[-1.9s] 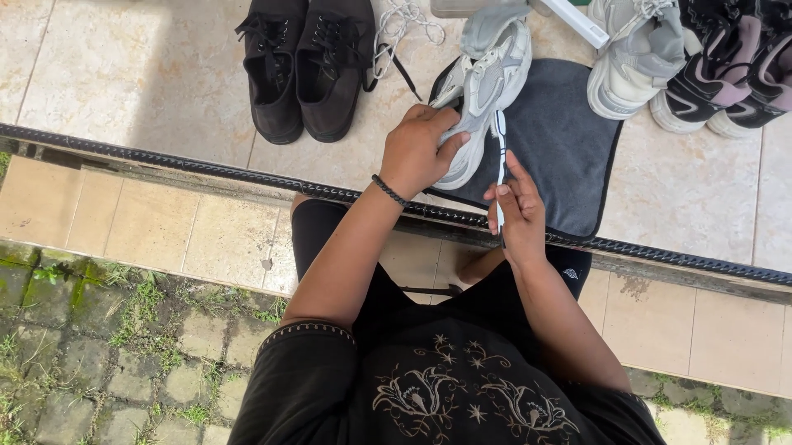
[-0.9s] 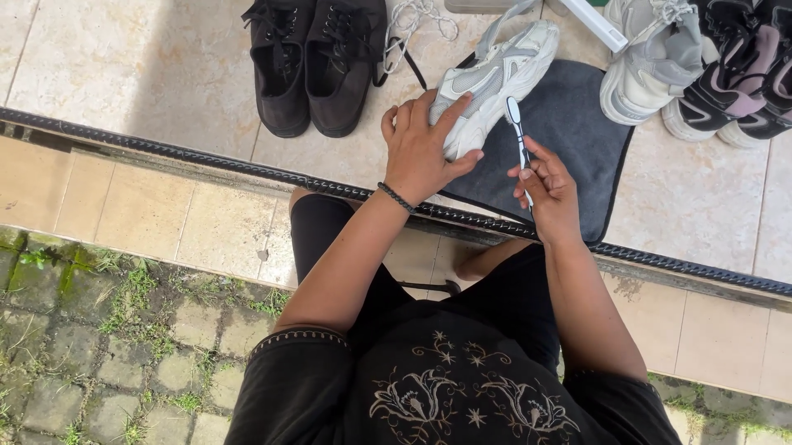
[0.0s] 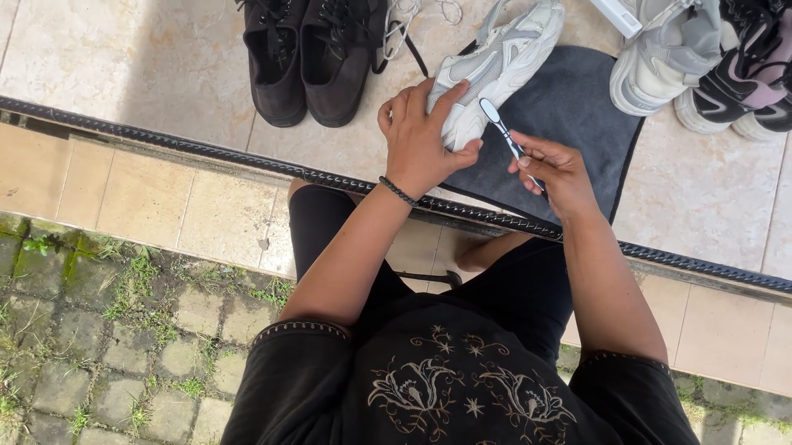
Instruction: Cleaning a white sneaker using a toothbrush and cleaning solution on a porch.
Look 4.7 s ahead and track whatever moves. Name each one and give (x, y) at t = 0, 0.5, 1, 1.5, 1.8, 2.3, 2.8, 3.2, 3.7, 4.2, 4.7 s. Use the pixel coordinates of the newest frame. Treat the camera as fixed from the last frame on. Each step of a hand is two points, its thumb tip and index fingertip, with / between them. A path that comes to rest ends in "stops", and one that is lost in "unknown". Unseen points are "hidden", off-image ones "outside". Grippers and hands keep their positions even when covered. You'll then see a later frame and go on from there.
white and grey unlaced sneaker: (497, 72) (497, 69) (497, 71) (498, 69) (496, 72) (495, 70) (495, 72) (499, 73) (498, 73) (498, 71) (511, 82)
white and blue toothbrush: (512, 146) (554, 103) (559, 108) (519, 141) (516, 137) (529, 127) (530, 129) (550, 116) (542, 118) (549, 123) (582, 111)
left hand: (479, 140)/(464, 87) (481, 144)/(465, 86) (480, 146)/(468, 87) (481, 146)/(467, 88) (478, 146)/(465, 90) (479, 147)/(467, 88) (478, 147)/(464, 87) (481, 149)/(469, 90) (481, 149)/(469, 89) (481, 148)/(469, 89) (489, 156)/(486, 99)
right hand: (519, 161)/(512, 133) (560, 125)/(559, 96) (566, 128)/(565, 100) (528, 160)/(524, 132) (522, 156)/(517, 128) (534, 143)/(531, 117) (537, 145)/(533, 118) (553, 132)/(553, 103) (552, 137)/(547, 110) (558, 142)/(553, 115) (589, 131)/(586, 101)

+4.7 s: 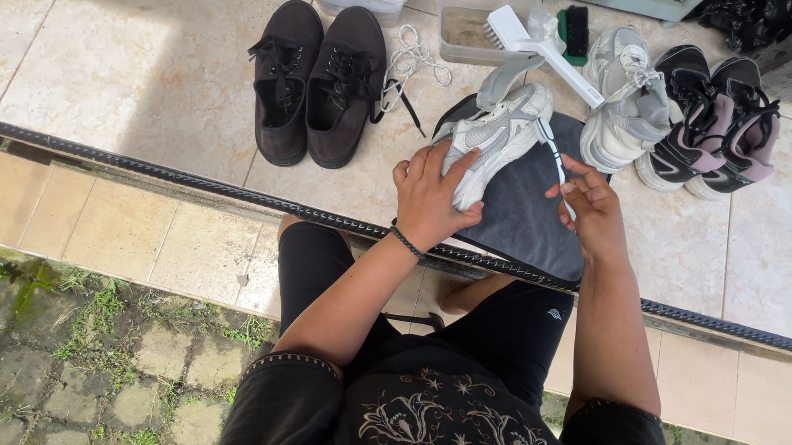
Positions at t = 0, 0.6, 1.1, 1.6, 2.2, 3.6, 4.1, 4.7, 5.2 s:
white and blue toothbrush: (559, 168) (558, 163) (549, 175) (544, 186) (535, 192) (518, 192) (498, 201) (492, 211) (469, 235)
left hand: (478, 204)/(475, 153) (474, 202)/(470, 149) (474, 202)/(470, 149) (475, 205)/(474, 153) (476, 206)/(476, 155) (476, 207)/(473, 155) (471, 221)/(451, 146) (469, 228)/(450, 150) (445, 189)/(439, 158)
right hand: (567, 185)/(562, 160) (563, 184)/(561, 157) (556, 196)/(553, 169) (551, 206)/(545, 179) (540, 213)/(538, 185) (520, 212)/(522, 185) (502, 218)/(502, 194) (500, 231)/(496, 205) (477, 253)/(471, 227)

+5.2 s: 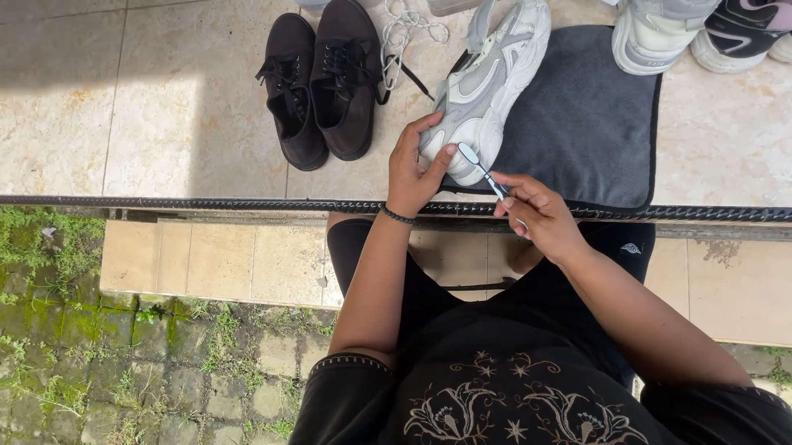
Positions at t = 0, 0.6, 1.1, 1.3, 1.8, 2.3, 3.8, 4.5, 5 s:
white and grey unlaced sneaker: (488, 90) (493, 91) (504, 91) (506, 91) (502, 91) (503, 89) (508, 91) (516, 111) (503, 101)
white and blue toothbrush: (494, 185) (506, 203) (513, 182) (506, 197) (508, 177) (512, 172) (502, 205) (591, 150) (573, 75)
left hand: (453, 146)/(438, 116) (466, 152)/(447, 127) (479, 154)/(472, 109) (482, 153)/(473, 110) (478, 153)/(469, 110) (477, 154)/(472, 110) (472, 149)/(475, 110) (518, 121)/(495, 75) (470, 97)/(474, 72)
right hand: (507, 201)/(494, 176) (516, 221)/(507, 193) (518, 204)/(519, 170) (511, 219)/(511, 185) (515, 200)/(517, 167) (517, 194)/(519, 161) (506, 228)/(508, 194) (591, 166)/(606, 128) (572, 102)/(572, 65)

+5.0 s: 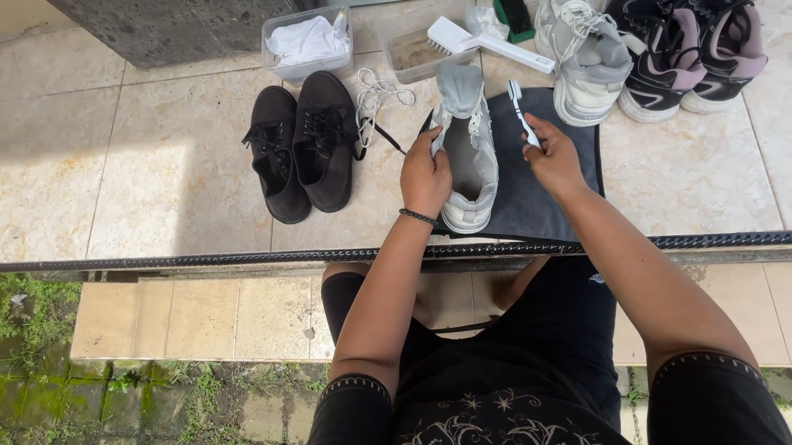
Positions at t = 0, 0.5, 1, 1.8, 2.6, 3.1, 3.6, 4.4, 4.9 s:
white and blue toothbrush: (527, 126) (505, 98) (492, 88) (505, 91) (467, 30) (477, 43) stops
left hand: (437, 149)/(439, 127) (456, 136)/(431, 99) (447, 131)/(449, 105) (462, 158)/(470, 143) (470, 174)/(472, 161) (456, 169)/(465, 160) (442, 169)/(451, 166) (467, 172)/(464, 143) (466, 172)/(466, 143)
right hand: (529, 148)/(525, 117) (513, 117)/(505, 91) (461, 108)/(456, 101) (516, 112)/(514, 96) (477, 45)/(467, 26) (525, 103)/(516, 86) (564, 135)/(570, 114) (546, 118)/(570, 89) (550, 115)/(563, 109)

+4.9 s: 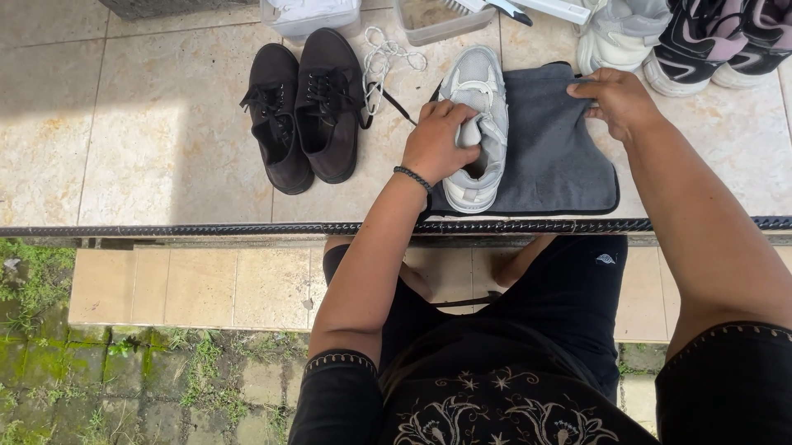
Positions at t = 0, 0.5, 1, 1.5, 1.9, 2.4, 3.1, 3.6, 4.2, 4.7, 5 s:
dark grey cloth with yellow underside: (538, 141) (524, 133) (507, 134) (501, 130) (501, 127) (504, 136) (502, 136) (501, 132) (501, 136) stops
left hand: (476, 149)/(476, 117) (473, 154)/(475, 122) (480, 148)/(470, 126) (476, 149)/(469, 128) (481, 149)/(470, 128) (482, 149)/(471, 132) (480, 149)/(469, 132) (478, 145)/(466, 128) (478, 151)/(453, 112) (481, 150)/(450, 106) (480, 150)/(450, 104)
right hand: (567, 89)/(582, 84) (500, 64)/(493, 47) (478, 107)/(500, 77) (442, 89)/(451, 49) (467, 75)/(483, 55) (459, 98)/(463, 88) (465, 85)/(470, 85) (470, 87)/(472, 82) (467, 127)/(471, 104) (464, 107)/(463, 106) (468, 122)/(469, 117)

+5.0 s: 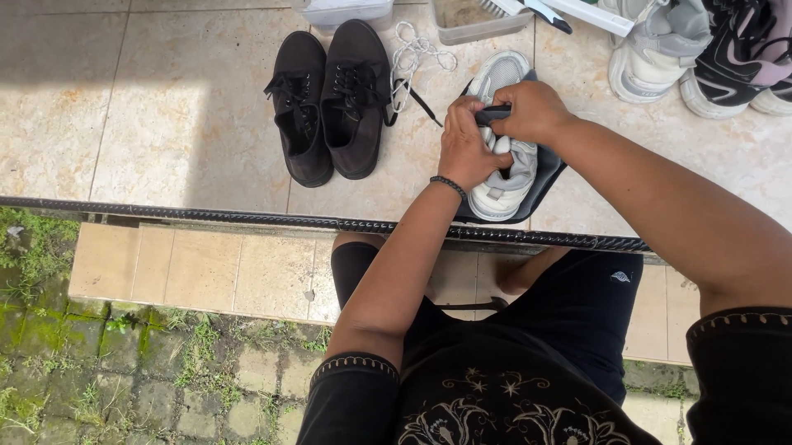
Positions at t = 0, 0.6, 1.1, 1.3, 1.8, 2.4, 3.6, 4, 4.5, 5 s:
white and grey unlaced sneaker: (501, 136) (499, 138) (502, 139) (499, 138) (502, 140) (501, 141) (499, 141) (539, 120) (520, 140) (518, 138)
dark grey cloth with yellow underside: (542, 151) (541, 155) (544, 150) (543, 144) (544, 156) (541, 161) (535, 153) (478, 149) (466, 128) (455, 133)
left hand: (508, 158)/(482, 109) (507, 157)/(480, 109) (514, 158)/(488, 114) (497, 158)/(490, 111) (484, 125)/(490, 92) (489, 118)/(483, 102) (453, 151)/(449, 137) (429, 127)/(438, 127) (499, 144)/(500, 120) (493, 146)/(489, 139)
right hand: (497, 128)/(499, 123) (498, 130)/(489, 121) (509, 119)/(499, 121) (512, 100)/(521, 82) (506, 114)/(514, 96) (491, 119)/(489, 96) (514, 172)/(548, 116) (590, 149)/(609, 82) (554, 157)/(543, 129) (557, 153)/(548, 132)

